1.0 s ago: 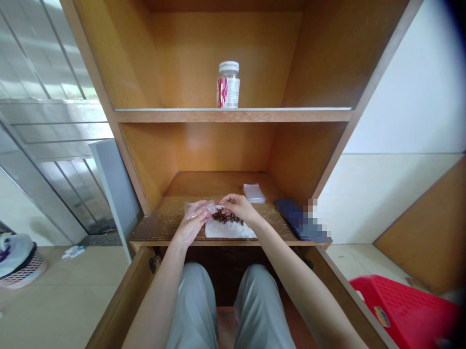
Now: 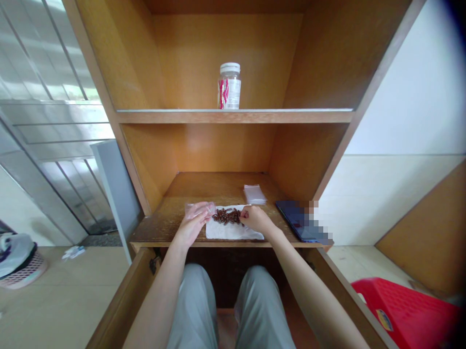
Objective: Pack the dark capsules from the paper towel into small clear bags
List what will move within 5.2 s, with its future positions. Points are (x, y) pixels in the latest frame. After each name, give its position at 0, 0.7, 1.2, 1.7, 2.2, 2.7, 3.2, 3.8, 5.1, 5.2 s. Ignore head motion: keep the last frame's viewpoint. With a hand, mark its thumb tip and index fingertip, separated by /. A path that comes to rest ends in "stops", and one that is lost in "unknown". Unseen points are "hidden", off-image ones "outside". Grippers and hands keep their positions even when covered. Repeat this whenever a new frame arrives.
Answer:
left hand: (208, 213)/(208, 204) (208, 214)/(208, 205) (205, 211)/(207, 204) (195, 205)/(200, 200) (199, 207)/(201, 200) (201, 208)/(202, 200) stops
right hand: (243, 219)/(242, 221) (217, 210)/(216, 211) (214, 208)/(211, 211) (246, 211)/(245, 214) (245, 221)/(247, 222) (217, 204)/(218, 207) (212, 202)/(209, 206) (240, 225)/(246, 223) (212, 205)/(212, 206) (213, 205)/(212, 206)

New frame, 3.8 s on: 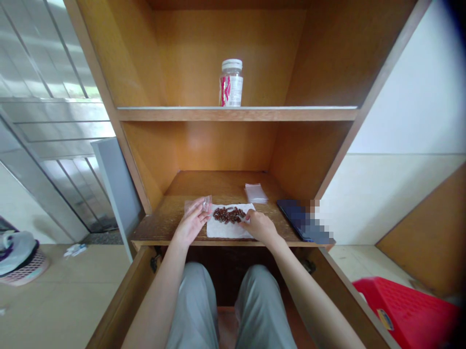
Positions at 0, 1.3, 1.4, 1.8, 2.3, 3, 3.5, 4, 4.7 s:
small clear zip bag: (199, 206) (200, 206) (200, 206) (199, 206) (207, 202) (217, 200) (214, 209) (212, 210) (213, 213)
left hand: (202, 207)/(204, 199) (202, 207)/(203, 199) (203, 208)/(204, 199) (204, 208)/(204, 199) (202, 206)/(206, 202) (206, 210)/(206, 201) (219, 220)/(213, 198) (218, 219)/(213, 204) (220, 222)/(214, 207)
right hand: (241, 224)/(247, 222) (213, 204)/(212, 205) (213, 204)/(213, 205) (209, 204)/(208, 204) (217, 201)/(216, 202) (228, 198)/(226, 195) (220, 209)/(216, 204) (230, 202)/(227, 203) (249, 212)/(247, 214)

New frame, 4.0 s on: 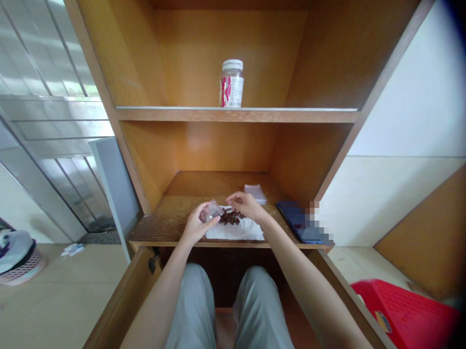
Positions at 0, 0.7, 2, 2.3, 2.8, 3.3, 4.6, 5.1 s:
small clear zip bag: (211, 211) (212, 214) (212, 214) (212, 214) (210, 212) (210, 221) (213, 224) (214, 225)
left hand: (217, 220)/(212, 205) (219, 223)/(214, 208) (219, 222)/(214, 209) (219, 222)/(214, 208) (218, 219)/(211, 205) (212, 213)/(212, 214) (205, 211)/(206, 214) (207, 213)/(209, 217)
right hand: (230, 204)/(227, 204) (248, 214)/(247, 215) (243, 211)/(243, 208) (246, 209)/(245, 210) (220, 209)/(222, 204) (221, 210)/(223, 206) (225, 211)/(224, 215) (224, 211)/(224, 217)

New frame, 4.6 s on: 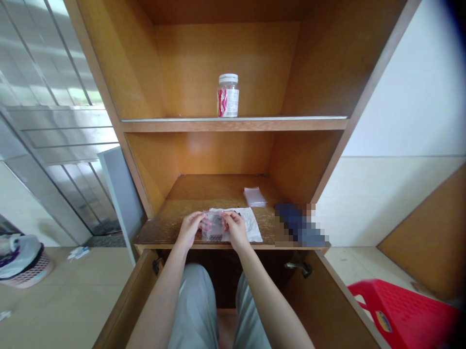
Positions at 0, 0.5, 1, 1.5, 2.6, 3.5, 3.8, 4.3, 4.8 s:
small clear zip bag: (213, 227) (214, 228) (214, 229) (214, 230) (212, 225) (201, 207) stops
small clear zip bag: (254, 197) (254, 197) (254, 197) (254, 197) (254, 197) (254, 197) (254, 197) (251, 194) (248, 180)
left hand: (205, 215)/(207, 218) (208, 217)/(209, 220) (210, 218)/(211, 221) (212, 220)/(213, 222) (204, 214)/(206, 215) (199, 208)/(197, 200) (199, 206)/(198, 201) (198, 204)/(196, 199) (192, 197)/(191, 193)
right hand: (224, 214)/(224, 218) (224, 215)/(224, 220) (220, 216)/(220, 219) (217, 219)/(217, 220) (222, 214)/(218, 217) (217, 222)/(211, 221) (252, 198)/(255, 192) (252, 199)/(255, 193) (257, 186)/(255, 187)

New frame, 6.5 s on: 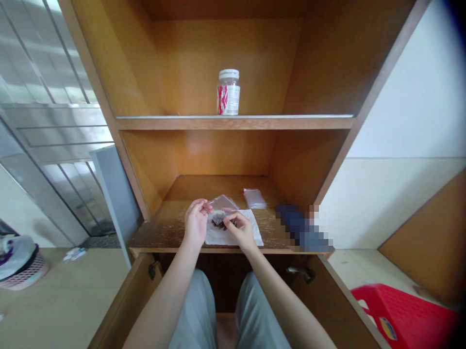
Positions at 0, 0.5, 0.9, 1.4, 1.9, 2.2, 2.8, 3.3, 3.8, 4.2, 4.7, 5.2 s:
small clear zip bag: (224, 206) (219, 212) (216, 211) (218, 211) (223, 213) (223, 213) (219, 218) (219, 221) (217, 222) (211, 219) stops
left hand: (203, 203)/(205, 203) (224, 214)/(224, 214) (225, 216)/(227, 216) (226, 217)/(228, 219) (224, 219)/(225, 222) (225, 218)/(224, 223) (216, 225)/(225, 206) (225, 235)/(226, 211) (225, 233)/(223, 212) (219, 227)/(214, 210) stops
right hand: (226, 220)/(226, 222) (230, 216)/(228, 213) (228, 220)/(223, 213) (228, 219)/(226, 219) (231, 218)/(230, 220) (229, 219)/(229, 220) (222, 222)/(221, 217) (226, 220)/(223, 214) (225, 221)/(222, 214) (230, 220)/(224, 218) (218, 226)/(216, 225) (235, 214)/(231, 215)

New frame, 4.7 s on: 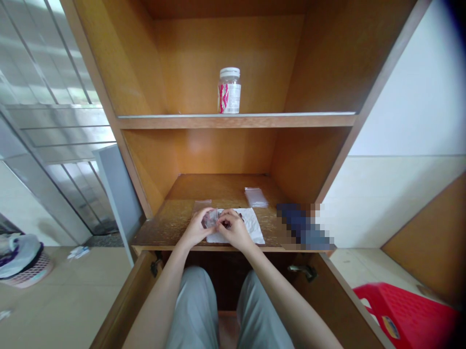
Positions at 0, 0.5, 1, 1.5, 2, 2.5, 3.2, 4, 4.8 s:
right hand: (220, 224)/(217, 224) (236, 212)/(232, 213) (248, 218)/(245, 221) (248, 220)/(247, 221) (219, 216)/(219, 219) (246, 212)/(245, 214) (218, 212)/(218, 218) (236, 209)/(238, 212) (242, 216)/(241, 217)

